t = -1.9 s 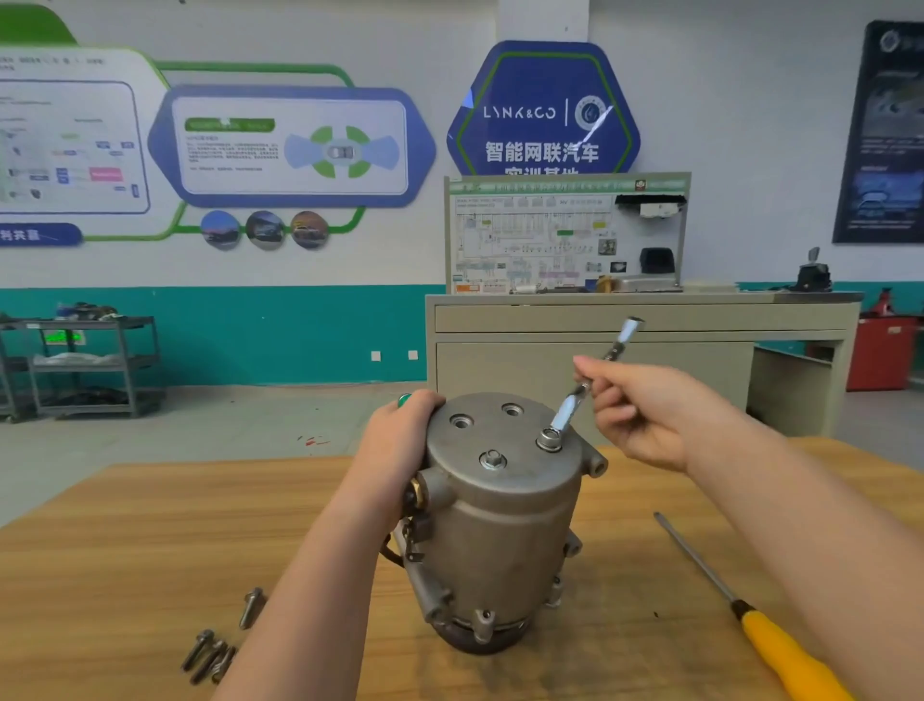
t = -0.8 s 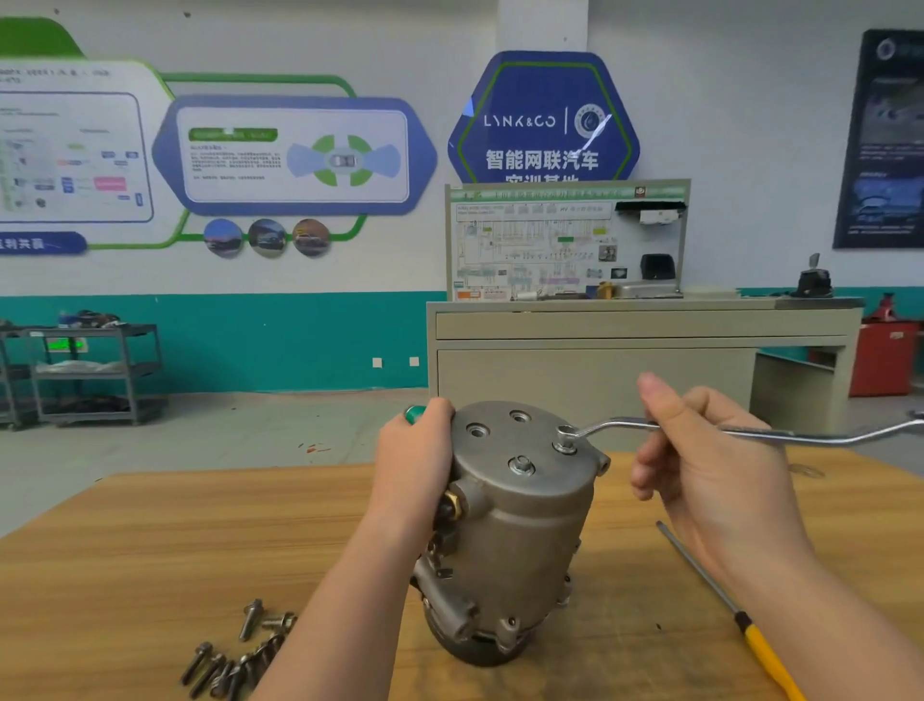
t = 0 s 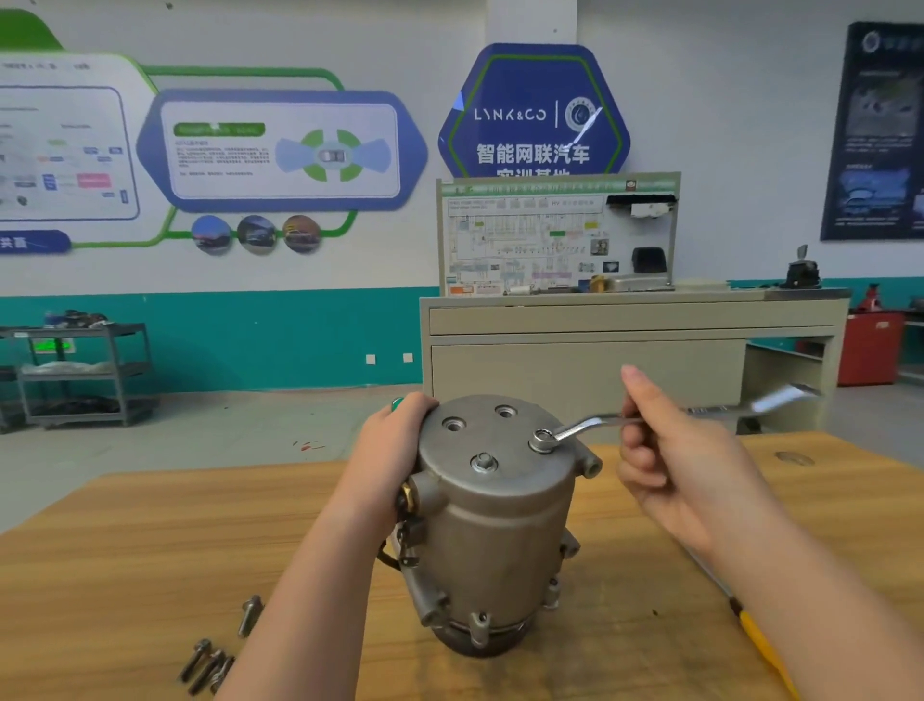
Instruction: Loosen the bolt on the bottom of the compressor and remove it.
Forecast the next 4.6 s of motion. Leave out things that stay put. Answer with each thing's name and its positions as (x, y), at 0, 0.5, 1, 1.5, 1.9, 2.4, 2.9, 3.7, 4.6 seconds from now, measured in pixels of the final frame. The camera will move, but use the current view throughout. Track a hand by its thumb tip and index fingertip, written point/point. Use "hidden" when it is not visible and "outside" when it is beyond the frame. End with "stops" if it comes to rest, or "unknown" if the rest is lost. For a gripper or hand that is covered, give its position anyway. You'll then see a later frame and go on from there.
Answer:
silver offset ring wrench: (671, 418) (480, 370) (575, 296) (706, 398) (736, 430) (648, 519) (608, 383) (591, 317) (661, 539)
steel hex flange bolt: (543, 441) (557, 437) (553, 436) (553, 436) (553, 436) (566, 431) (540, 443) (540, 444) (553, 437)
right hand: (623, 372)/(616, 412) (453, 383)/(481, 387) (557, 256)/(574, 287) (665, 347)/(640, 394) (675, 368)/(673, 426) (594, 422)/(640, 496) (568, 371)/(584, 387) (560, 294)/(574, 309) (598, 436)/(633, 511)

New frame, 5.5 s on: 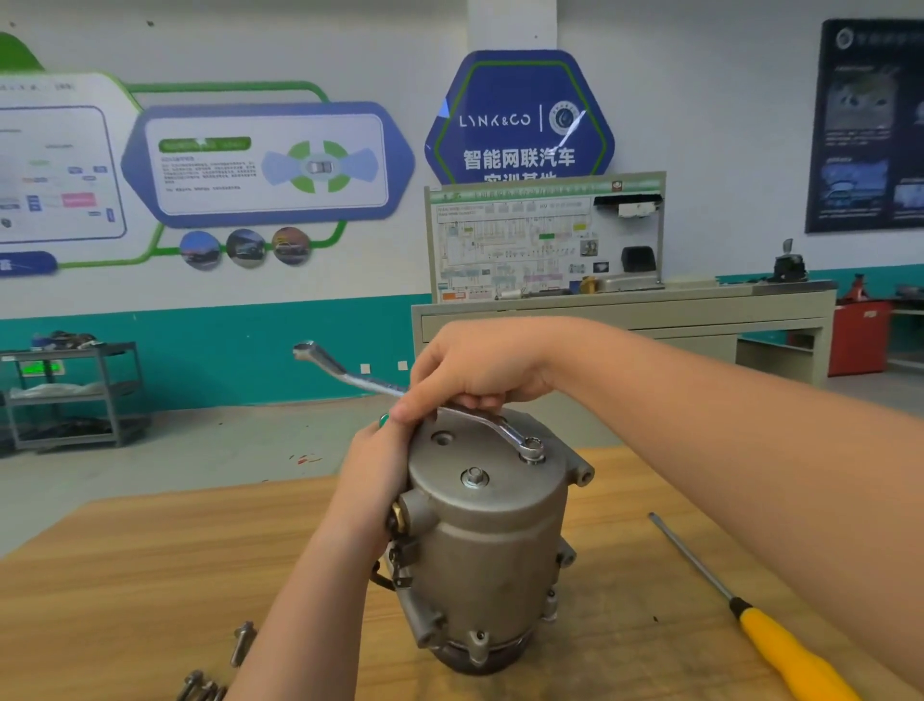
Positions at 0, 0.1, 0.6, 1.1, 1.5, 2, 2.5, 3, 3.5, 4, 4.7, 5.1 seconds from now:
silver offset ring wrench: (417, 399) (447, 371) (560, 313) (731, 449) (698, 511) (601, 510) (704, 467) (467, 382) (555, 320) (715, 440) (709, 467) (690, 446)
right hand: (388, 413)/(424, 415) (411, 365)/(445, 390) (537, 287)/(558, 302) (659, 381)/(665, 452) (598, 419)/(630, 502) (524, 414)/(591, 485) (624, 425)/(639, 458) (433, 377)/(454, 394) (535, 282)/(537, 300) (693, 374)/(673, 431) (655, 390)/(619, 444) (639, 400)/(619, 434)

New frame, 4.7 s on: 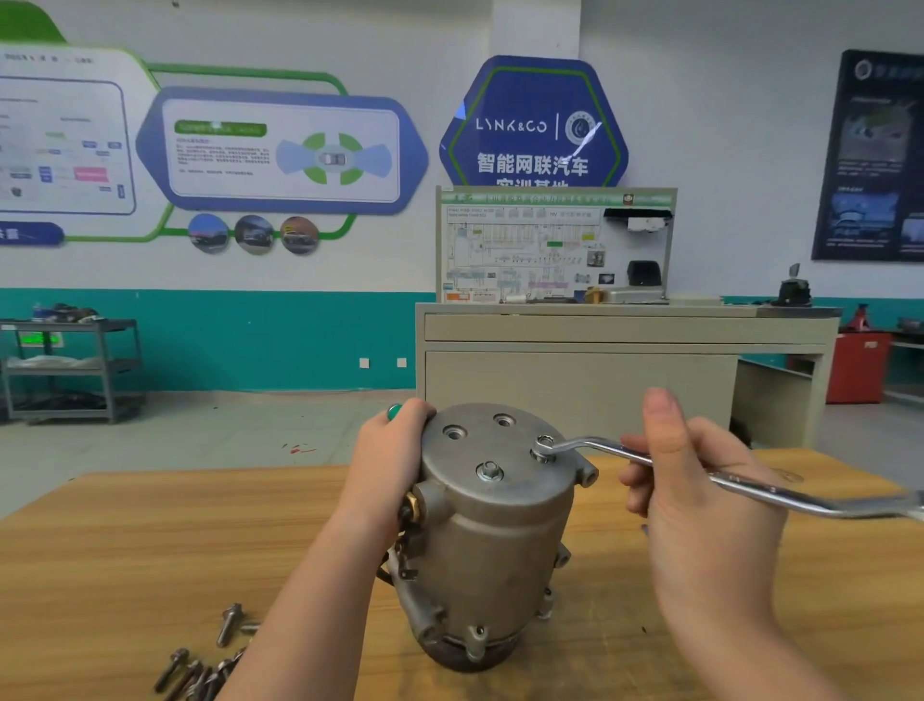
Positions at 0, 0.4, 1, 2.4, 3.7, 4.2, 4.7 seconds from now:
silver offset ring wrench: (715, 477) (694, 457) (534, 340) (672, 533) (462, 376) (617, 398) (710, 512)
steel hex flange bolt: (543, 449) (536, 450) (520, 454) (538, 452) (550, 452) (528, 460) (519, 454)
right hand: (667, 396)/(624, 449) (645, 407)/(624, 440) (508, 309)/(521, 328) (593, 437)/(627, 506) (417, 372)/(443, 384) (602, 375)/(579, 402) (605, 457)/(612, 512)

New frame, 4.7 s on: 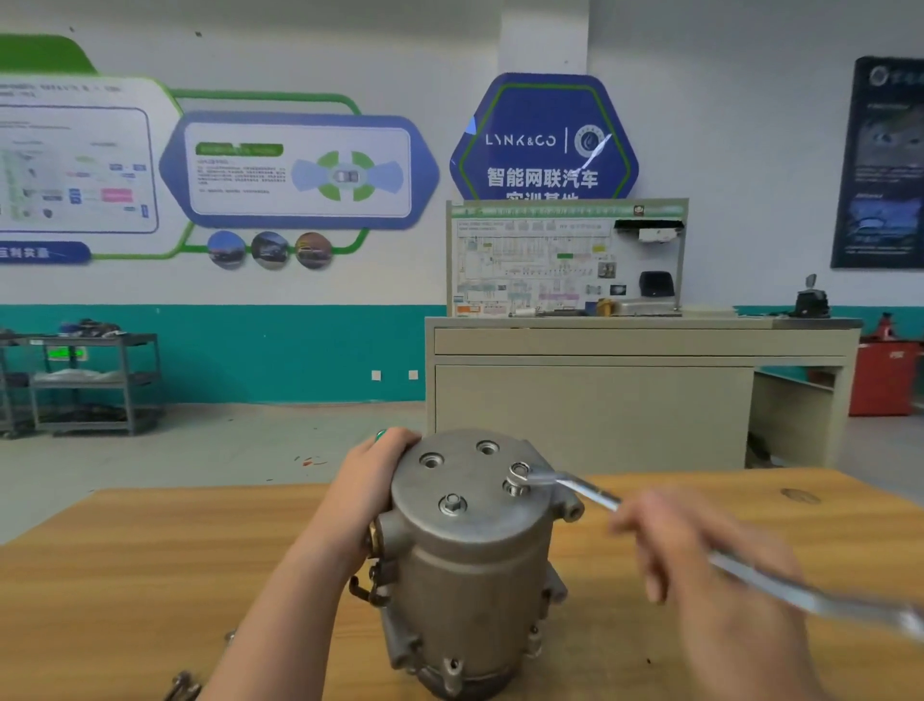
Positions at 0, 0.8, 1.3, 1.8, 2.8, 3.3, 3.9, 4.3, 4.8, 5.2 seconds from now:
silver offset ring wrench: (700, 551) (615, 424) (424, 479) (718, 480) (647, 449) (658, 444) (720, 560) (644, 590) (612, 642) (590, 442)
gray metal compressor: (468, 565) (472, 561) (475, 565) (491, 566) (476, 560) stops
steel hex flange bolt: (452, 504) (452, 504) (452, 504) (452, 504) (452, 504) (452, 504) (452, 504) (532, 499) (503, 502) (485, 504)
left hand: (419, 428)/(436, 455) (421, 430)/(436, 461) (449, 435)/(472, 401) (577, 467)/(567, 447) (196, 639)/(196, 643) (447, 424)/(436, 387) (444, 444)/(429, 414) (511, 453)/(416, 467) (522, 466)/(420, 462) (474, 442)/(414, 407)
right hand: (594, 490)/(601, 547) (577, 405)/(595, 433) (447, 470)/(466, 482) (643, 392)/(607, 398) (581, 419)/(532, 429) (578, 412)/(555, 416) (594, 512)/(575, 486) (574, 484)/(530, 490) (562, 515)/(541, 498) (542, 421)/(556, 441)

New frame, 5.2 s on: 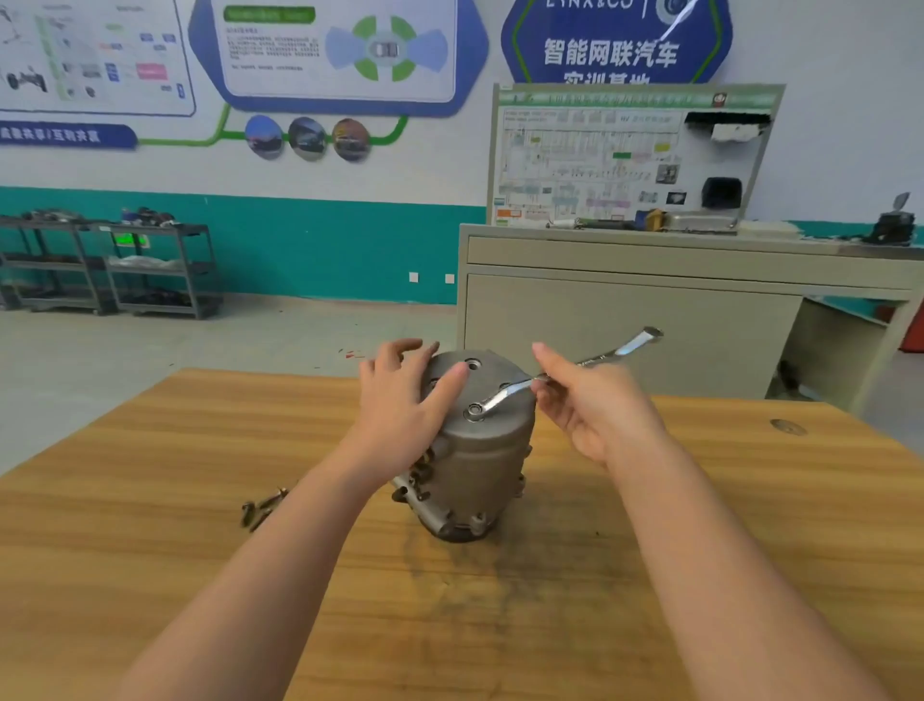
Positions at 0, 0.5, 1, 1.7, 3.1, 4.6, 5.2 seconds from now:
silver offset ring wrench: (566, 371) (395, 355) (611, 404) (449, 488) (539, 353) (586, 484) (378, 431)
gray metal compressor: (466, 447) (476, 447) (484, 437) (471, 444) (477, 444) (471, 442) (470, 446)
steel hex flange bolt: (474, 412) (488, 409) (503, 407) (483, 402) (499, 413) (486, 401) (494, 406)
left hand: (467, 365)/(426, 329) (511, 460)/(442, 383) (484, 472)/(394, 386) (467, 473)/(428, 410) (483, 494)/(422, 414) (477, 489)/(415, 403) (484, 482)/(430, 408)
right hand: (528, 351)/(538, 368) (404, 357)/(407, 357) (576, 374)/(572, 387) (400, 483)/(439, 479) (515, 341)/(531, 358) (535, 437)/(519, 432) (374, 436)/(407, 420)

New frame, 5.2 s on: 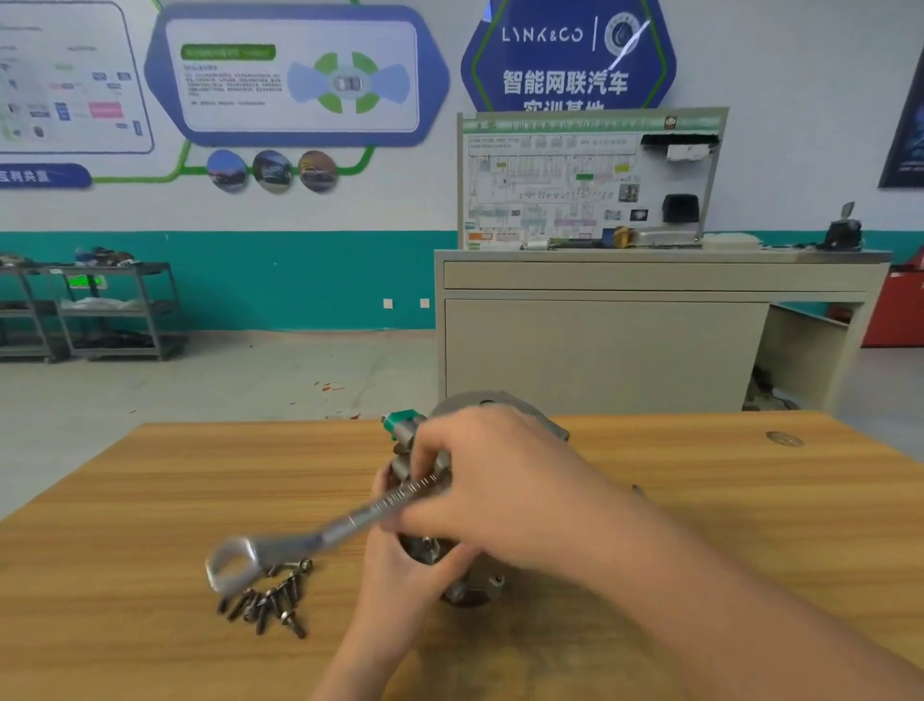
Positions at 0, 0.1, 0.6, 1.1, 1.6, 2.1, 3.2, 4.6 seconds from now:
silver offset ring wrench: (378, 507) (466, 553) (513, 381) (561, 570) (472, 375) (640, 540) (620, 517) (639, 521)
gray metal compressor: (475, 500) (475, 497) (482, 495) (475, 499) (480, 497) (479, 502) (471, 504) (449, 497)
steel hex flange bolt: (505, 461) (505, 460) (507, 458) (503, 461) (495, 461) (502, 473) (470, 457) hidden
left hand: (496, 542)/(427, 458) (500, 534)/(429, 455) (498, 547)/(422, 452) (500, 554)/(428, 452) (490, 554)/(404, 456) (485, 544)/(399, 456) (485, 468)/(488, 431) (528, 483)/(499, 388)
right hand: (373, 514)/(411, 491) (412, 570)/(455, 534) (491, 381)/(508, 393) (503, 566)/(496, 530) (456, 376)/(461, 390) (550, 508)/(536, 493) (535, 483)/(521, 466) (599, 499)/(584, 490)

